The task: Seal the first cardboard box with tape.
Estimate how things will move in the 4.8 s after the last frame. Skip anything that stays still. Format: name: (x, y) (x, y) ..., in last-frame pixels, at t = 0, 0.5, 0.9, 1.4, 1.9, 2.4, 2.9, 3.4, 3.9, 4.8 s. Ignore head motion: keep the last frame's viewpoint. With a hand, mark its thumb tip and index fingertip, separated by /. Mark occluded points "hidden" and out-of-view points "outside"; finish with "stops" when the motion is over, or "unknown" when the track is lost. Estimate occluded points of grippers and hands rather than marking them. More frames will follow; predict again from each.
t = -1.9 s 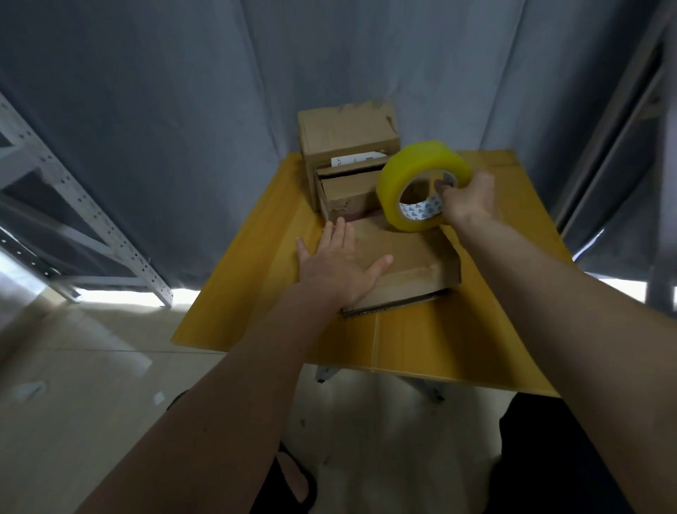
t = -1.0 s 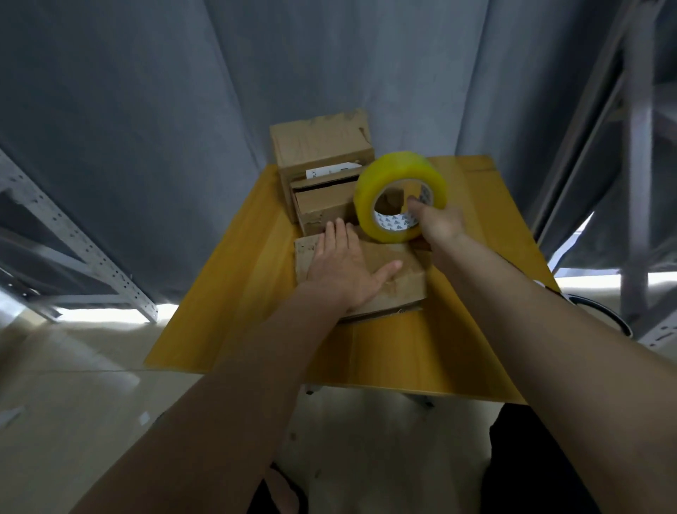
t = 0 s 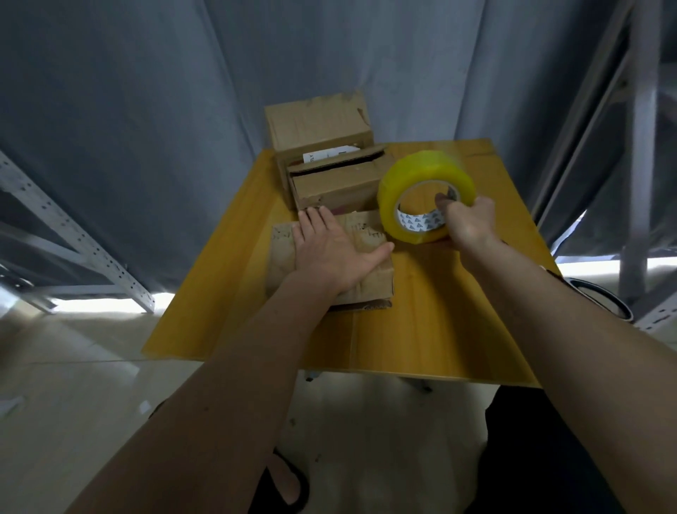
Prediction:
yellow packing tape roll: (425, 197) (428, 201) (426, 205) (425, 212) (427, 213) (431, 212) (428, 213) (427, 213) (431, 109) (368, 103)
flat cardboard box with white shipping label: (331, 262) (332, 262) (332, 262) (331, 264) (327, 259) (331, 255) (331, 255) (338, 262) (383, 238) (364, 243)
left hand: (391, 246)/(319, 205) (391, 247)/(320, 207) (391, 245)/(320, 207) (408, 259)/(376, 213) (409, 272)/(376, 215) (423, 263)/(380, 202) (416, 257)/(369, 205) (394, 289)/(380, 198) (428, 215)/(365, 126) (394, 233)/(327, 155)
right hand: (434, 195)/(434, 198) (434, 200)/(439, 197) (434, 200)/(440, 199) (430, 215)/(439, 216) (432, 218)/(443, 220) (432, 219)/(442, 219) (431, 221)/(439, 221) (429, 220)/(440, 227) (422, 133)/(422, 130) (374, 110)/(377, 106)

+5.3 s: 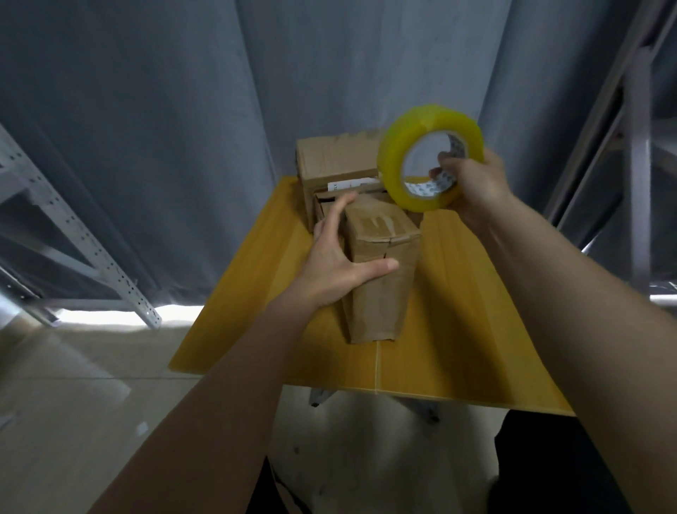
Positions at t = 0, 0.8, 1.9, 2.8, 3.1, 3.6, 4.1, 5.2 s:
yellow packing tape roll: (431, 158) (420, 188) (419, 214) (374, 223) (403, 222) (391, 222) (443, 218) (477, 245)
flat cardboard box with white shipping label: (380, 267) (350, 278) (368, 267) (370, 286) (378, 286) (378, 286) (380, 283) (379, 280)
left hand: (399, 262)/(360, 190) (402, 240)/(365, 185) (358, 226)/(330, 198) (371, 265)/(330, 235) (372, 268)/(327, 231) (378, 262)/(350, 239) (390, 267)/(365, 233) (448, 273)/(391, 230)
right hand: (436, 161)/(436, 153) (423, 198)/(431, 183) (413, 223)/(433, 233) (390, 226)/(402, 231) (424, 226)/(444, 217) (397, 227)/(406, 232) (451, 215)/(461, 221) (475, 254)/(486, 259)

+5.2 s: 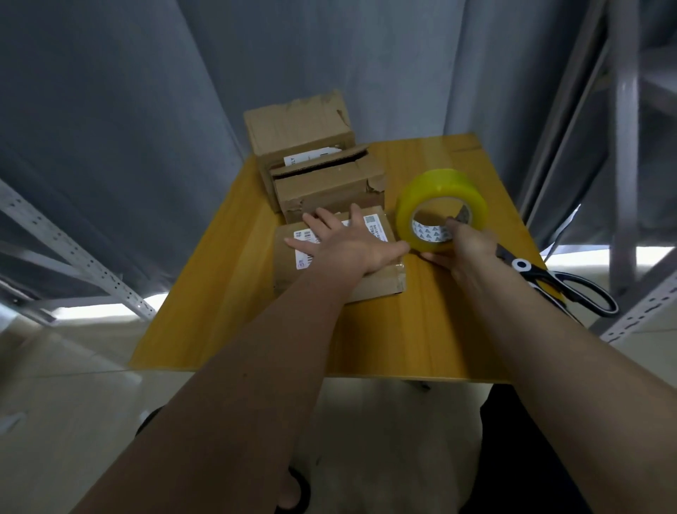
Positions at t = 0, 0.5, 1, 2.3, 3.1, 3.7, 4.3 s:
yellow packing tape roll: (441, 211) (407, 182) (346, 109) (397, 167) (383, 196) stops
flat cardboard box with white shipping label: (341, 258) (325, 248) (341, 240) (329, 239) (323, 252) (332, 252) (330, 254)
black and white scissors: (537, 274) (537, 274) (537, 274) (537, 274) (537, 274) (534, 277) (454, 261)
left hand: (410, 244)/(351, 203) (367, 220)/(335, 180) (354, 189)/(323, 170) (318, 178)/(325, 147) (354, 198)/(352, 162) (362, 198)/(354, 180) (357, 202)/(345, 181)
right hand: (442, 221)/(454, 226) (402, 207)/(399, 209) (366, 133)/(377, 123) (407, 180)/(416, 174) (387, 214)/(399, 207) (481, 247)/(484, 245) (477, 279)/(475, 262)

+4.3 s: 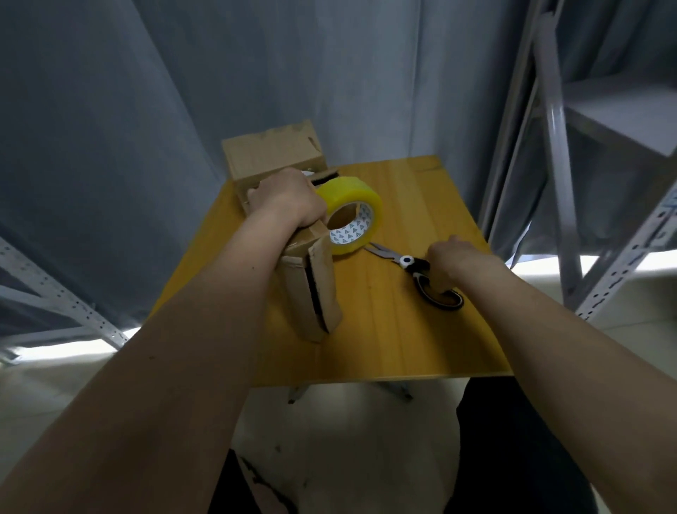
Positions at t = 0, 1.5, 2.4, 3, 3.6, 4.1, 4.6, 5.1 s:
yellow packing tape roll: (345, 215) (338, 206) (333, 199) (311, 149) (268, 121) (261, 127) (256, 129) (229, 137)
flat cardboard box with white shipping label: (306, 267) (300, 268) (301, 268) (297, 272) (297, 272) (297, 272) (297, 272) (287, 280)
black and white scissors: (420, 269) (344, 243) (332, 234) (359, 255) (356, 270) (358, 276) (380, 235) (350, 245)
left hand: (328, 219)/(317, 201) (351, 203)/(315, 179) (328, 180)/(306, 169) (291, 139)/(275, 136) (241, 124)/(248, 125) (236, 130)/(243, 132) (230, 133)/(243, 143) (206, 140)/(224, 154)
right hand: (442, 284)/(439, 269) (339, 218)/(337, 284) (323, 216)/(334, 253) (341, 241)/(354, 282) (271, 192)/(272, 188) (322, 275)/(330, 252) (372, 260)/(371, 224) (286, 307)/(298, 207)

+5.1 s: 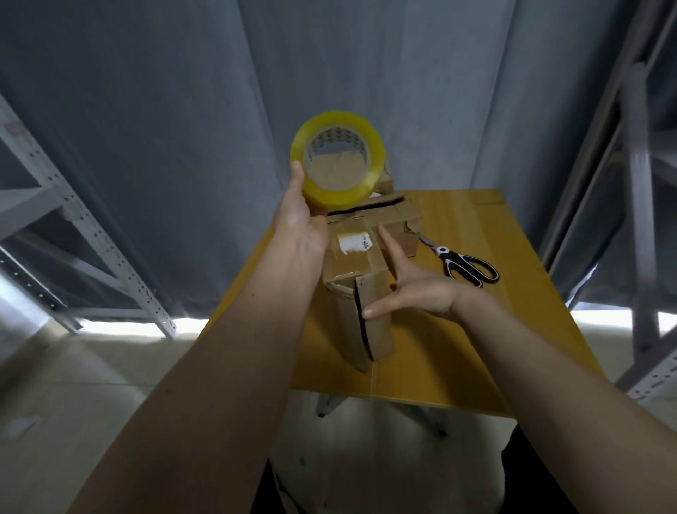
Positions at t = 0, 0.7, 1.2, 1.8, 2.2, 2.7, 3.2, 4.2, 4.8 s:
yellow packing tape roll: (337, 160) (282, 196) (304, 178) (347, 164) (403, 169) (403, 175) (397, 161) (372, 180) (377, 206)
flat cardboard box with white shipping label: (358, 294) (364, 283) (382, 280) (387, 282) stops
left hand: (306, 159)/(317, 172) (256, 203)/(280, 213) (273, 185)/(298, 201) (315, 169)/(337, 187) (334, 178)/(385, 224) (362, 213)/(382, 211) (377, 175)/(372, 188) (349, 149)/(376, 157) (377, 240)/(378, 211)
right hand: (359, 319)/(373, 227) (347, 230)/(332, 228) (339, 219)/(361, 244) (370, 159)/(362, 167) (400, 185)/(409, 179) (407, 204)/(411, 171) (393, 190)/(384, 182) (377, 125)/(366, 114) (381, 200)/(379, 191)

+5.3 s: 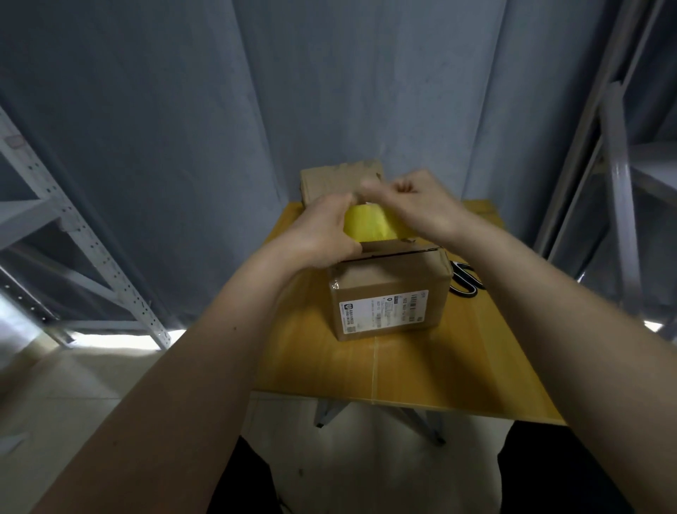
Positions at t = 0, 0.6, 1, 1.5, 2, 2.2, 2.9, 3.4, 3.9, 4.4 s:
yellow packing tape roll: (376, 221) (381, 233) (380, 233) (378, 232) (378, 230) (378, 229) (380, 233) (378, 221) (360, 233) (357, 230)
left hand: (361, 247)/(376, 218) (385, 221)/(392, 225) (374, 225)/(389, 222) (372, 226)/(389, 221) (390, 215)/(390, 220) (402, 207)/(395, 221) (404, 213)/(393, 224) (356, 170)/(376, 203) (331, 192)/(336, 211) (331, 185)/(333, 206)
right hand: (357, 184)/(392, 217) (403, 155)/(403, 205) (400, 155)/(402, 202) (399, 154)/(402, 202) (399, 153)/(403, 201) (402, 152)/(403, 201) (410, 155)/(405, 205) (419, 154)/(411, 203) (360, 228)/(353, 233) (363, 223)/(354, 234)

